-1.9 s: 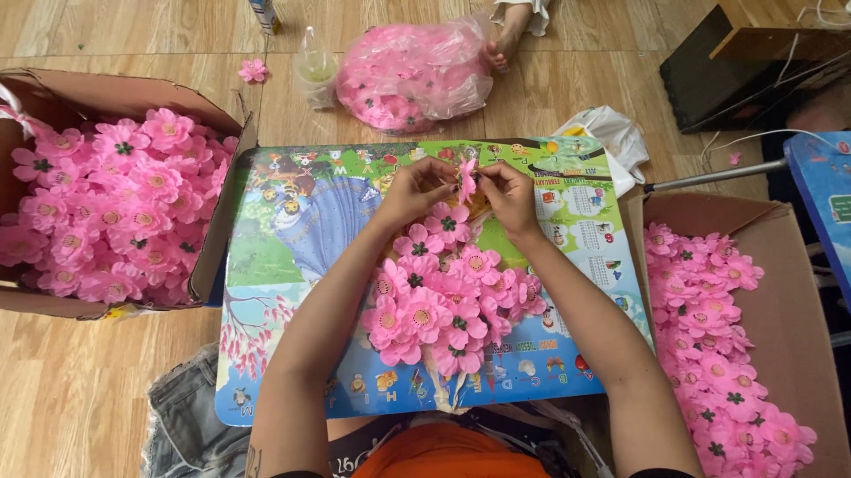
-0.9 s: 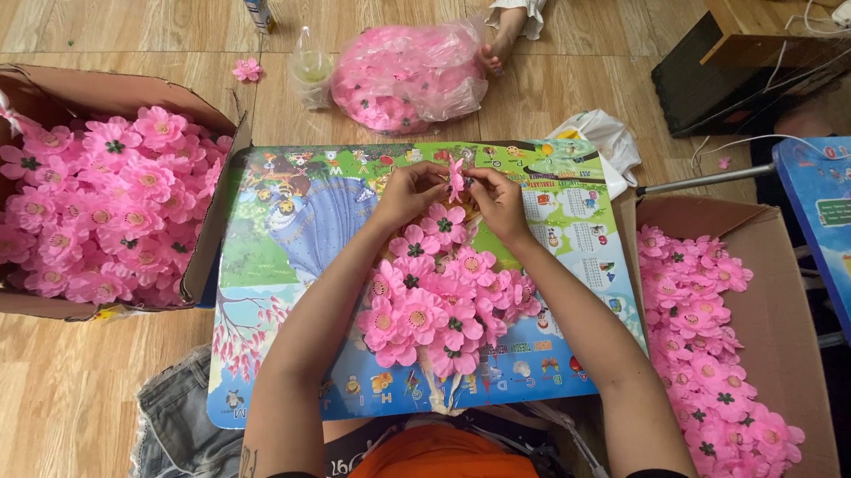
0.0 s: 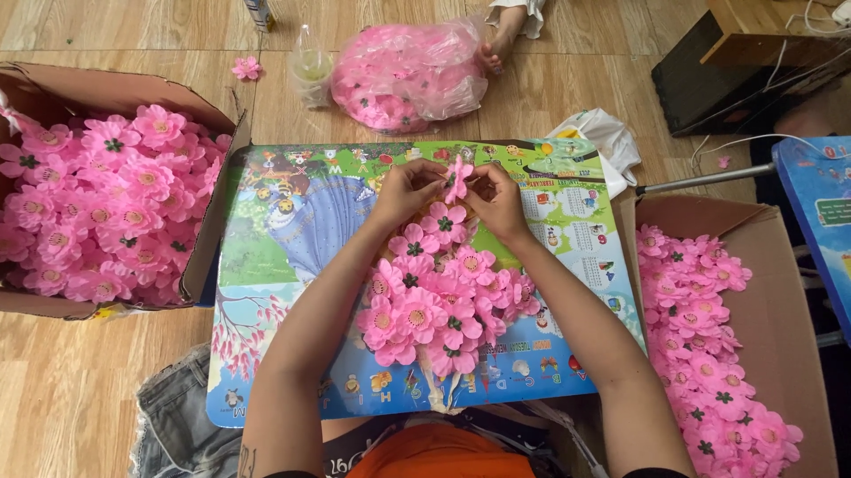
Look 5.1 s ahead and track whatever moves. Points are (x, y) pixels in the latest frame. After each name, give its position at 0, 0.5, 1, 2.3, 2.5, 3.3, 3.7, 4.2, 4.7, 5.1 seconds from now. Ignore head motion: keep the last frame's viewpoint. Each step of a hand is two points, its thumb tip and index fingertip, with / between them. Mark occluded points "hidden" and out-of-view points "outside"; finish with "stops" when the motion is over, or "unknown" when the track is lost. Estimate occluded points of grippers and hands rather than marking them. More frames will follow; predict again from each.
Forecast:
pink artificial flower: (459, 181) (459, 179) (457, 182) (455, 182) (453, 182) (461, 193) (459, 185) (449, 177) (311, 79) (23, 142)
left hand: (443, 188)/(446, 170) (446, 192)/(450, 177) (447, 195)/(452, 179) (446, 197)/(449, 180) (445, 198)/(448, 183) (451, 206)/(452, 194) (447, 195)/(453, 179) (448, 201)/(448, 188) (307, 109)/(311, 105) (52, 154)/(57, 136)

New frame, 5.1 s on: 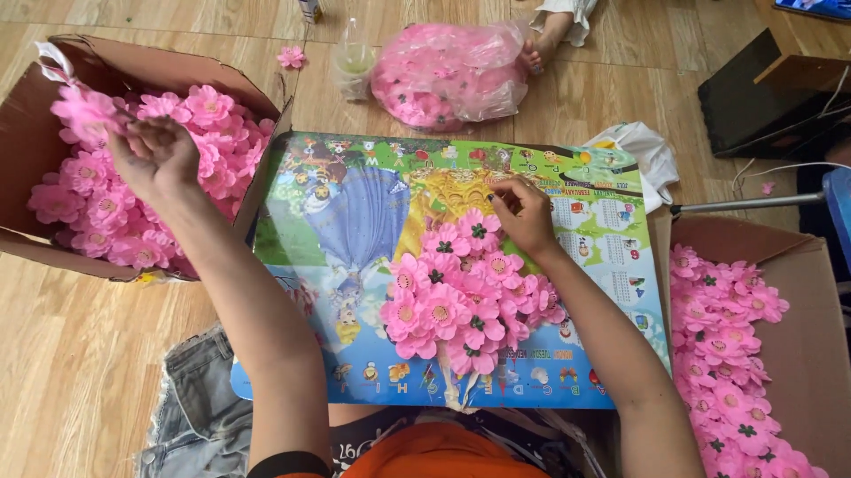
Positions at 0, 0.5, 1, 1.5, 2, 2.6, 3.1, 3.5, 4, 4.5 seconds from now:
pink artificial flower: (479, 231) (479, 231) (498, 192) (499, 187) (492, 192) (486, 184) stops
left hand: (112, 127)/(117, 111) (303, 94)/(306, 75) (474, 171)/(487, 169) (488, 201)/(490, 177) (485, 194)/(485, 172) (479, 185)/(477, 168) (483, 190)/(483, 168) (477, 183)/(482, 173) (473, 178)/(479, 173) (470, 171)/(476, 169)
right hand: (494, 201)/(489, 190) (483, 221)/(481, 218) (513, 177)/(512, 176) (515, 174)/(518, 174) (513, 179)/(513, 180) (486, 191)/(496, 183) (485, 195)/(497, 182) (484, 197)/(498, 183) (486, 198)/(497, 184) (496, 194)/(499, 183)

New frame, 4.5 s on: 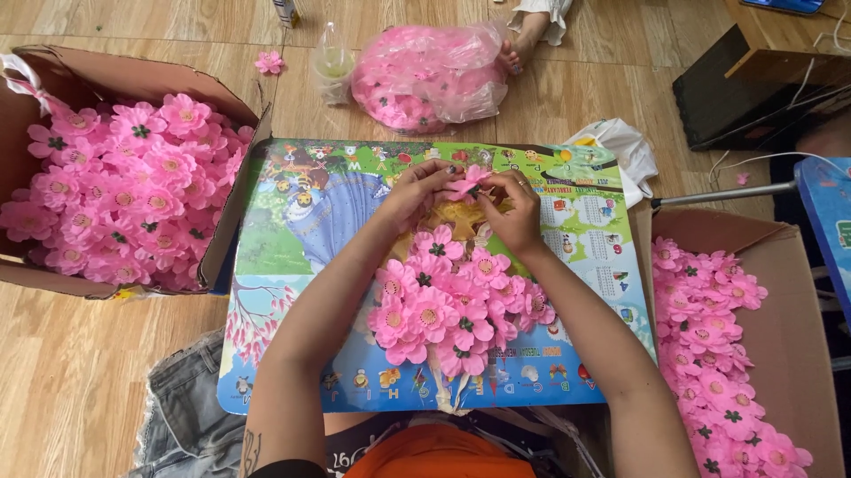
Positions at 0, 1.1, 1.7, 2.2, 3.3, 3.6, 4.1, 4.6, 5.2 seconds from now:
pink artificial flower: (469, 183) (488, 185) (486, 186) (482, 185) (471, 183) stops
left hand: (453, 171)/(459, 169) (445, 178)/(444, 163) (452, 188)/(454, 174) (453, 191)/(457, 178) (451, 182)/(458, 174) (458, 192)/(462, 175) (459, 192)/(463, 175) (460, 191)/(462, 176) (452, 179)/(457, 172)
right hand: (479, 193)/(481, 182) (510, 181)/(506, 171) (487, 188)/(496, 191) (487, 193)/(496, 188) (479, 194)/(481, 193) (480, 192)/(482, 188) (482, 191)/(485, 185) (478, 194)/(475, 194) (478, 192)/(481, 187)

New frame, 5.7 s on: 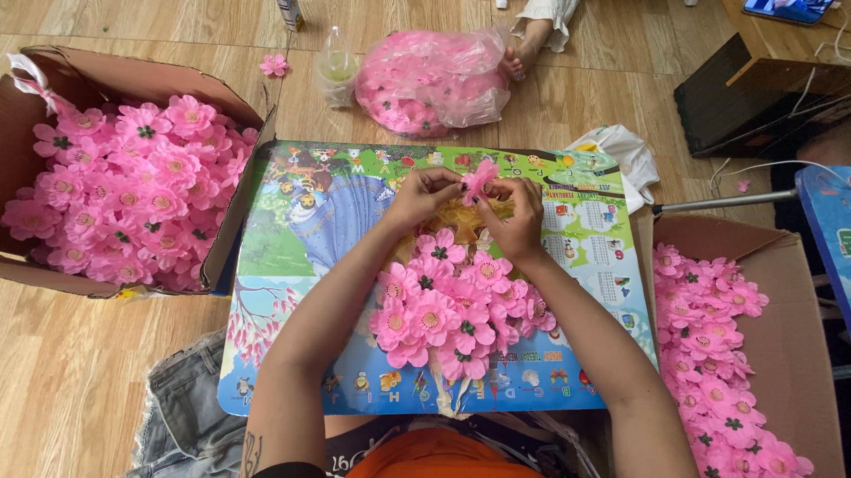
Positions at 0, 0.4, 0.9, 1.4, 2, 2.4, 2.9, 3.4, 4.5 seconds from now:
left hand: (462, 190)/(466, 182) (462, 192)/(464, 179) (463, 196)/(467, 178) (463, 193)/(467, 182) (457, 187)/(462, 189) (460, 189)/(464, 185) (459, 184)/(460, 191) (459, 185)/(463, 185) (464, 211)/(471, 185)
right hand: (478, 195)/(492, 184) (478, 195)/(486, 187) (478, 197)/(486, 188) (478, 198)/(482, 191) (480, 197)/(483, 192) (481, 196)/(482, 191) (482, 195)/(483, 191) (482, 198)/(477, 197) (480, 196)/(482, 189)

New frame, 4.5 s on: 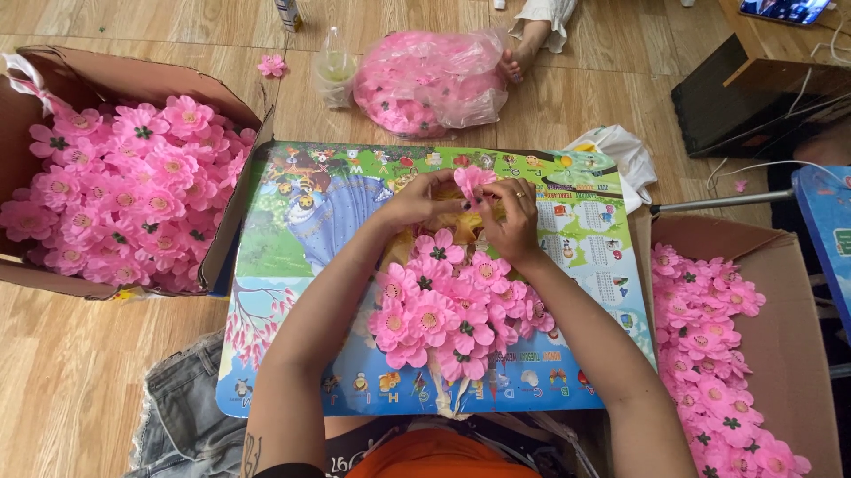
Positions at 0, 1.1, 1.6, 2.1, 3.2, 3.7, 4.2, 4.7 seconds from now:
left hand: (462, 210)/(470, 185) (455, 196)/(459, 166) (462, 207)/(466, 183) (450, 198)/(460, 180) (456, 203)/(461, 188) (458, 201)/(462, 186) (459, 203)/(461, 189) (459, 209)/(465, 188)
right hand: (479, 195)/(480, 188) (507, 191)/(502, 175) (471, 200)/(477, 196) (481, 195)/(476, 186) (474, 199)/(475, 192) (480, 197)/(476, 188) (475, 204)/(479, 197) (474, 202)/(476, 195)

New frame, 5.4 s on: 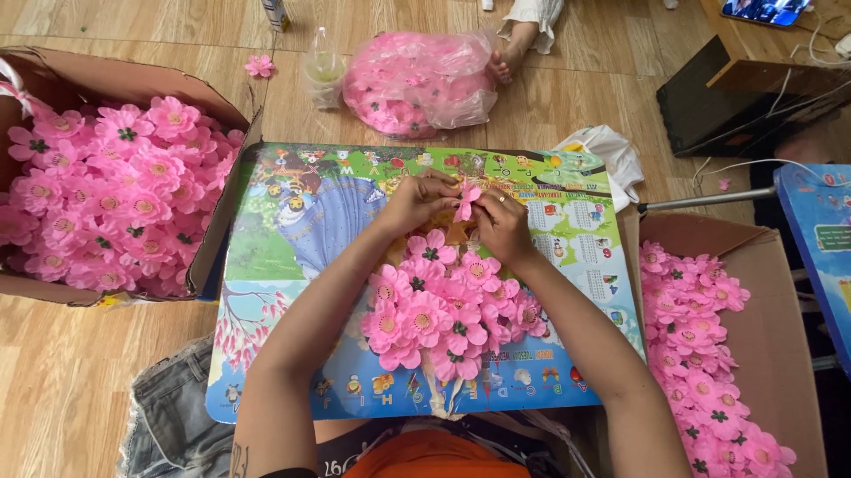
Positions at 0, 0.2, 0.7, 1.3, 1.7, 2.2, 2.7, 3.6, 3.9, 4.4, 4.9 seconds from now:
pink artificial flower: (468, 200) (468, 201) (470, 202) (450, 172) (114, 157) hidden hidden hidden hidden hidden hidden
pink artificial flower: (431, 252) (431, 252) (431, 252) (431, 252) (431, 252) (426, 253) (484, 170) (453, 188) stops
left hand: (458, 207)/(460, 197) (457, 209)/(460, 201) (463, 209)/(461, 204) (447, 188)/(438, 172) (142, 91)/(132, 60) (429, 172)/(435, 165) (456, 190)/(449, 185) (445, 208)/(448, 180) stops
right hand: (472, 203)/(472, 206) (470, 204)/(468, 210) (471, 211)/(468, 215) (464, 202)/(468, 199) (461, 209)/(458, 204) (438, 252)/(441, 247) (485, 188)/(488, 193) (454, 208)/(458, 210) stops

